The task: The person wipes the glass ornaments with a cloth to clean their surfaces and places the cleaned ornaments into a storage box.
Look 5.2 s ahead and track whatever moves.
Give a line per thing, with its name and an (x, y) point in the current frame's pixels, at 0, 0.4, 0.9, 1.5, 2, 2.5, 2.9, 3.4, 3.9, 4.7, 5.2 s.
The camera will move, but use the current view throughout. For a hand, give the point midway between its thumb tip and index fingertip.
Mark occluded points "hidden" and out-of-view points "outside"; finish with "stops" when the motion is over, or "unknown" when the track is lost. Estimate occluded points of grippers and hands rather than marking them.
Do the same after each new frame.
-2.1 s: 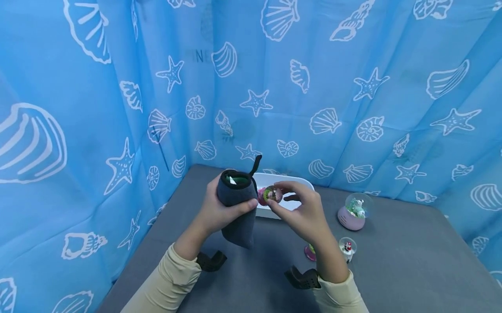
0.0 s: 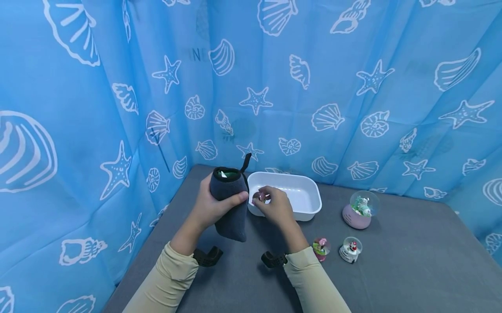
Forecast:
dark gray cloth pouch: (231, 203) (231, 203) (232, 203) (233, 204) (234, 205) (235, 205) (234, 205) (239, 208) stops
left hand: (247, 183) (248, 184) (249, 185) (249, 186) (252, 187) (252, 188) (252, 188) (257, 190) stops
right hand: (260, 196) (260, 197) (263, 195) (263, 194) (276, 200) (296, 215) (322, 222) (346, 226) (358, 237) (356, 243) (355, 245)

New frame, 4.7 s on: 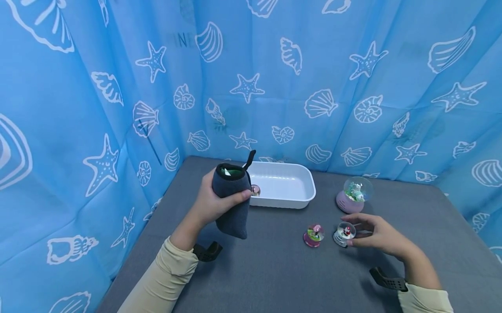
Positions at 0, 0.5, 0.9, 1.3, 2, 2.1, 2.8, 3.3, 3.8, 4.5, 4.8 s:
dark gray cloth pouch: (232, 199) (231, 199) (232, 200) (233, 200) (233, 200) (233, 200) (233, 200) (236, 202) (236, 202) (240, 206) (245, 208)
Santa snow globe with white base: (344, 234) (345, 233) (344, 233) (344, 234) (344, 234) (344, 234) (344, 226) (345, 215) (343, 212) (326, 208) (315, 209)
left hand: (249, 181) (249, 181) (250, 182) (250, 182) (250, 182) (251, 182) (251, 182) (253, 184) (254, 184) (259, 189) (264, 193)
right hand: (349, 229) (348, 232) (346, 233) (345, 234) (345, 238) (346, 237) (345, 229) (345, 214) (344, 209) (338, 216) (328, 215)

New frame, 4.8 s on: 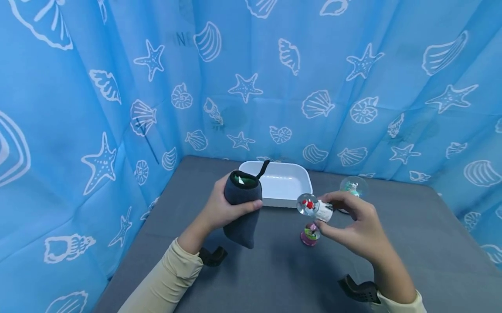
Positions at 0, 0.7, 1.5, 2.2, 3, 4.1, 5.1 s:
Santa snow globe with white base: (315, 208) (278, 202) (272, 205) (272, 205) (270, 203) stops
left hand: (262, 192) (266, 194) stops
right hand: (325, 214) (287, 206) (279, 209) (279, 208) (278, 207) (279, 203) (280, 202)

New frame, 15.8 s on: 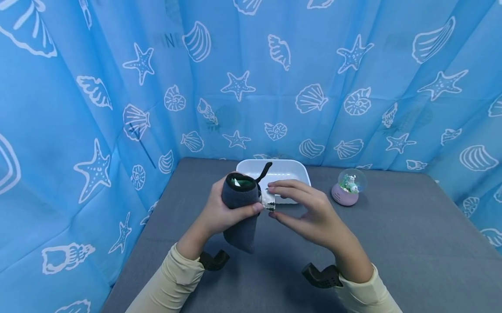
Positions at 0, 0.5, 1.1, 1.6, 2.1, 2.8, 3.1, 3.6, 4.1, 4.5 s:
Santa snow globe with white base: (264, 200) (264, 200) (284, 194) (287, 194) (279, 201) (278, 204) (277, 204) (277, 207) (275, 206) (273, 204)
right hand: (275, 205) (274, 203) (286, 189) (287, 188) (282, 203) (275, 201) (278, 206) (275, 209) (275, 210) (279, 206)

